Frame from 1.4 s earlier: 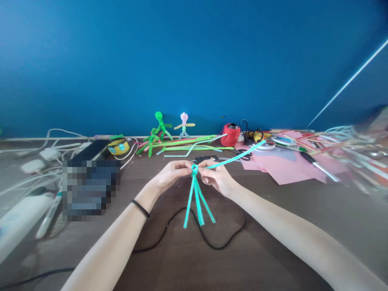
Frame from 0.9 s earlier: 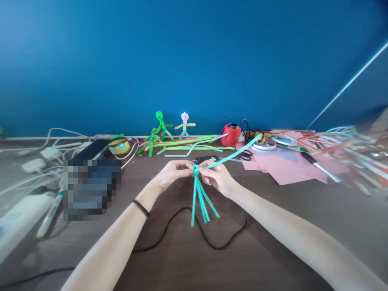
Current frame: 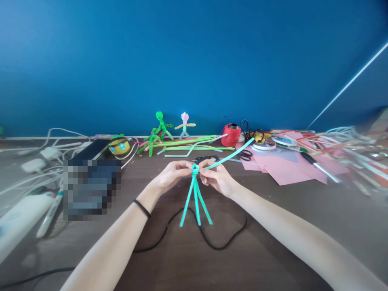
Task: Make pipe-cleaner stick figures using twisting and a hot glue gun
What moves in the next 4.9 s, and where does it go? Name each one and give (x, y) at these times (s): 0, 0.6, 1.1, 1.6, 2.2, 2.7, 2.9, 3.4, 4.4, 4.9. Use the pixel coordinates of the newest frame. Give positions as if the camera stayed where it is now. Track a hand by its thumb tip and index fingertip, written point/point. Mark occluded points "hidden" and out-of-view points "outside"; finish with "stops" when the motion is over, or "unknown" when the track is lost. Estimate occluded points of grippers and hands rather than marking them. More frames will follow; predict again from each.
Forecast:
turquoise pipe-cleaner figure: (195, 171) (194, 170) (193, 170) (195, 171) (196, 171) (194, 173) (195, 173) (195, 172) (186, 163) (183, 161)
left hand: (194, 171)/(195, 170) (191, 170)/(193, 169) (191, 170)/(192, 170) (192, 171)/(194, 171) (195, 167)/(193, 169) (194, 167)/(191, 170) (195, 169)/(192, 171) (195, 172)/(191, 173) (183, 163)/(181, 164) (180, 162)/(179, 162)
right hand: (200, 171)/(201, 170) (202, 170)/(202, 169) (200, 171)/(198, 171) (200, 172)/(201, 172) (199, 170)/(200, 171) (198, 170)/(198, 171) (199, 170)/(199, 171) (198, 171)/(196, 171) (211, 162)/(222, 168) (213, 162)/(210, 161)

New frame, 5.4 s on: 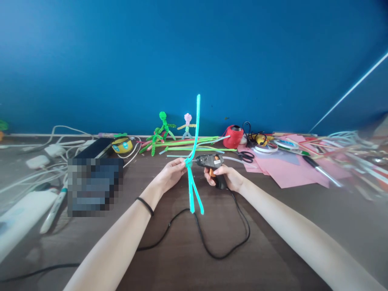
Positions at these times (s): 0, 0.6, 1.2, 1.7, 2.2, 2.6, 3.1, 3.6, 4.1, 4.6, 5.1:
right hand: (215, 174)/(207, 173) (209, 170)/(213, 176) (208, 171)/(213, 177) (208, 170)/(214, 177) (208, 170)/(214, 177) (208, 170)/(215, 177) (208, 170)/(214, 177) (208, 170)/(214, 177) (208, 170)/(213, 177) (208, 170)/(212, 176) (208, 170)/(210, 176)

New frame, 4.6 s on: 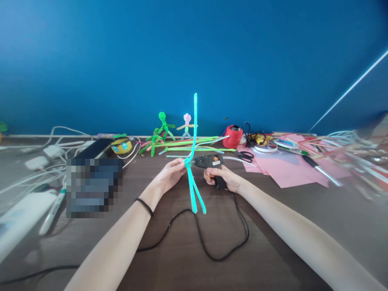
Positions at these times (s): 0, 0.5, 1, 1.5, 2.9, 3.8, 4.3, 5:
turquoise pipe-cleaner figure: (188, 163) (188, 163) (188, 163) (187, 164) (183, 162) (186, 164) (193, 171) (192, 172)
left hand: (185, 165)/(184, 165) (185, 164)/(184, 165) (186, 165)/(184, 165) (185, 165)/(184, 165) (179, 162)/(181, 160) (183, 165)/(183, 164) (190, 171)/(189, 171) (189, 172)/(189, 171)
right hand: (207, 171)/(212, 177) (207, 170)/(209, 176) (208, 170)/(208, 176) (208, 170)/(207, 176) (215, 158)/(206, 166) (212, 161)/(220, 172) (198, 173)/(197, 168) (199, 168)/(204, 170)

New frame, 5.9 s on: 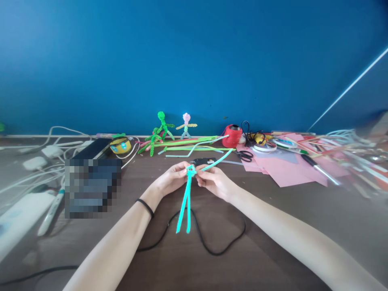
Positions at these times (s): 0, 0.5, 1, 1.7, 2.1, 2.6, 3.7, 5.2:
left hand: (188, 173)/(189, 171) (189, 174)/(190, 173) (190, 174)/(191, 174) (191, 165)/(189, 168) (194, 169)/(193, 171) stops

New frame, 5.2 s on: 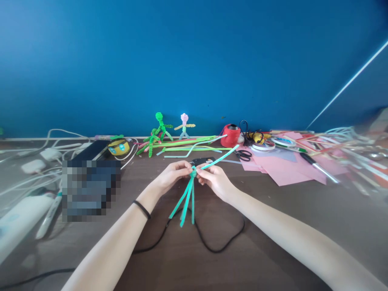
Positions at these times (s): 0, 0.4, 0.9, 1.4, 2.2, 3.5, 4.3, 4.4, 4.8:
turquoise pipe-cleaner figure: (193, 174) (181, 164) (177, 161) (177, 163) (179, 166) stops
left hand: (193, 171)/(190, 172) (178, 161)/(177, 164) (174, 158)/(173, 160) (172, 160)/(172, 162) (176, 165)/(179, 164) stops
right hand: (197, 170)/(196, 172) (207, 164)/(206, 169) (207, 168)/(209, 161) (205, 169)/(203, 168) (203, 169)/(206, 175) stops

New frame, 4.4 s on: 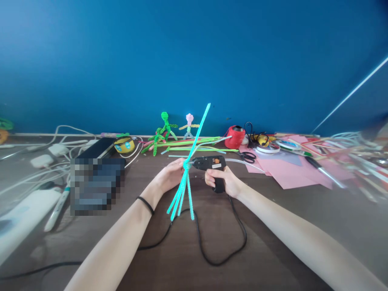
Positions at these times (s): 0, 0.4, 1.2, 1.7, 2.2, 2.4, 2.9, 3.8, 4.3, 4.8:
turquoise pipe-cleaner figure: (187, 166) (187, 166) (186, 166) (186, 166) (186, 165) (186, 165) (186, 165) (187, 167) (191, 171) (194, 173)
left hand: (184, 165)/(185, 165) (184, 164)/(185, 165) (184, 164)/(185, 165) (184, 165)/(184, 166) (184, 164)/(184, 165) (183, 164)/(183, 165) (183, 164)/(185, 164) (184, 165)/(184, 166) (190, 169)/(188, 170) (192, 171)/(192, 171)
right hand: (207, 172)/(214, 176) (208, 172)/(214, 175) (208, 172)/(212, 176) (208, 172)/(211, 177) (209, 170)/(209, 174) (212, 163)/(209, 160) (209, 161)/(207, 165) (210, 163)/(217, 175) (206, 168)/(206, 164) (203, 171)/(205, 172)

